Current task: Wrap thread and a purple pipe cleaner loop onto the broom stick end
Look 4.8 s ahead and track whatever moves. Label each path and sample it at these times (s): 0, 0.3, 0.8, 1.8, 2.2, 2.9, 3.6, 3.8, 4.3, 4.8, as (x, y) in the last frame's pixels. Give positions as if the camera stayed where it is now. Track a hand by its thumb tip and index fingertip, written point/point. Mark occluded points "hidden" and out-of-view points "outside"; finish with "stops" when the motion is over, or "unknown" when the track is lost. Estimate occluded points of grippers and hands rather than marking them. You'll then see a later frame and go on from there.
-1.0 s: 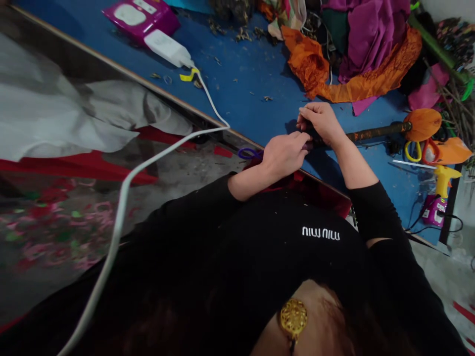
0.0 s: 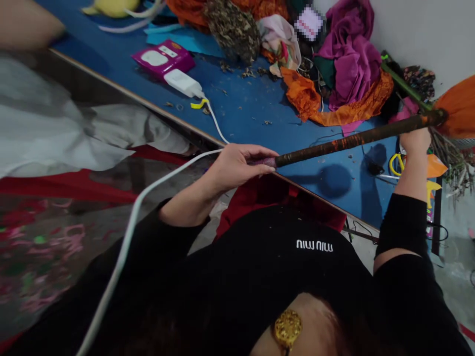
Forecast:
broom stick with orange head and pink handle: (343, 144) (362, 116) (361, 116) (372, 136) (364, 142) (354, 143) (355, 146) stops
dark thread bundle: (370, 165) (363, 166) stops
left hand: (276, 169)/(280, 159) (303, 157)/(306, 146) (310, 156)/(309, 146) (321, 167)/(323, 147) (305, 170)/(304, 176) (306, 201)/(288, 199) (308, 175)/(289, 172) (290, 123)/(323, 152) (334, 150)/(317, 166) (339, 167)/(332, 171)

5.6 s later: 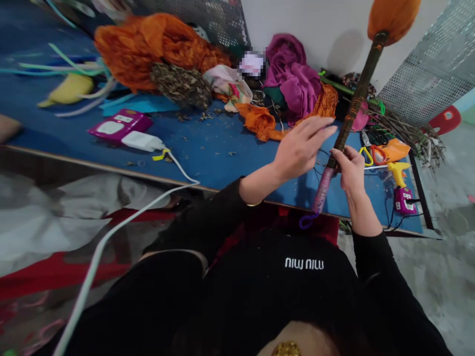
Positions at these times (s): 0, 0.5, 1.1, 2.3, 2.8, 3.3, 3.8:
broom stick with orange head and pink handle: (352, 114) (313, 114) (280, 152) (275, 153) (280, 147) (276, 126) (262, 116)
dark thread bundle: (330, 169) (330, 170) (321, 153) (339, 168) (336, 167) (335, 165) (329, 159)
left hand: (322, 141)/(336, 130) (330, 144)/(328, 147) (316, 174)/(313, 169) (332, 177)/(338, 178) (335, 159)/(347, 154) (332, 118)/(342, 105) (323, 110)/(336, 106)
right hand: (331, 148)/(337, 158) (331, 165)/(343, 169) (322, 176)/(326, 174) (337, 141)/(327, 159) (405, 120)/(401, 142) (422, 150)/(415, 161) outside

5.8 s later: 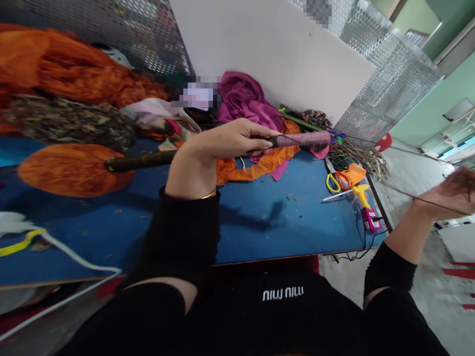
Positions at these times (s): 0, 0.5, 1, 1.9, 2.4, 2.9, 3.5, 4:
broom stick with orange head and pink handle: (172, 156) (171, 159) (184, 159) (234, 157) (240, 160) (246, 168) (253, 179) (255, 180)
dark thread bundle: (423, 198) (317, 210) (315, 187) (306, 177) (307, 175) (308, 185) (310, 194) (315, 194)
left hand: (272, 149)/(284, 147) (271, 146)/(282, 146) (277, 151)/(288, 149) (296, 144)/(306, 128) (301, 150)/(305, 140) (312, 170)/(309, 163) (313, 180)/(303, 186) (313, 183)/(315, 184)
right hand: (468, 159)/(447, 158) (362, 207)/(359, 202) (347, 122)/(344, 129) (319, 145)/(311, 158) (346, 145)/(340, 166) unknown

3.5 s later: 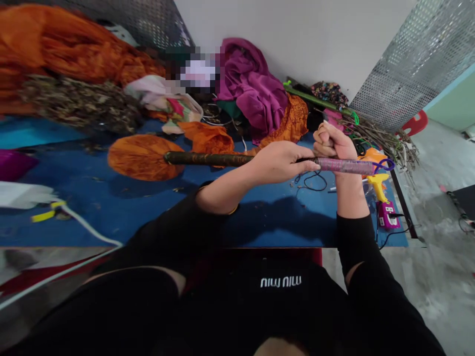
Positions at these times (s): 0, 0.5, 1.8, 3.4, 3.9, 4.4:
broom stick with orange head and pink handle: (245, 160) (249, 162) (190, 131) hidden hidden (190, 134)
dark thread bundle: (313, 181) (316, 182) (316, 159) (316, 165) (305, 163) (326, 182)
left hand: (317, 165)/(305, 171) (317, 168)/(321, 169) (288, 133)/(294, 140) unknown
right hand: (319, 116)/(325, 137) (353, 139)/(343, 157) (434, 116)/(420, 127) (391, 141)/(406, 113) (351, 122)/(350, 129) (359, 123)/(354, 139)

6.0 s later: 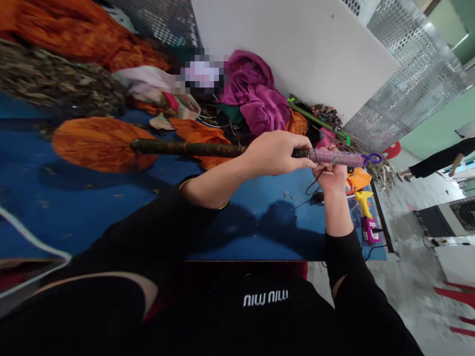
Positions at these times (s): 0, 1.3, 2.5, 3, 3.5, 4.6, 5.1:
broom stick with orange head and pink handle: (226, 150) (239, 168) (220, 151) (219, 151) (218, 140) (218, 149) (220, 153)
dark thread bundle: hidden (323, 199) (310, 193) (302, 194) hidden (303, 192) (301, 191)
left hand: (311, 159)/(310, 153) (312, 184)/(312, 187) (305, 158)/(309, 156) (304, 154)/(308, 151) (305, 131)/(303, 118) (307, 144)/(307, 139) (308, 152)/(303, 157)

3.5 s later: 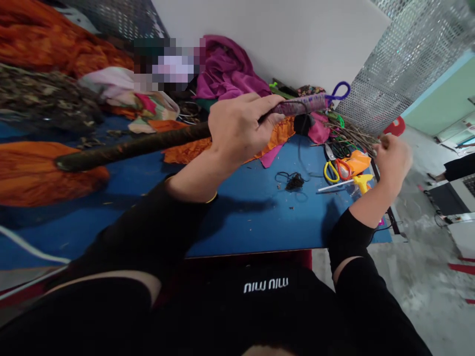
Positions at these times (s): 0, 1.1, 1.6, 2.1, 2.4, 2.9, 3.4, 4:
broom stick with orange head and pink handle: (189, 133) (193, 143) (196, 148) (203, 151) (206, 154) (214, 164) (203, 155) (182, 143)
left hand: (285, 113)/(284, 100) (291, 128)/(293, 123) (294, 137)/(292, 144) (297, 145)/(288, 153) (302, 145)/(291, 150) (300, 169)/(298, 176) (297, 152)/(301, 149) (291, 124)/(294, 119)

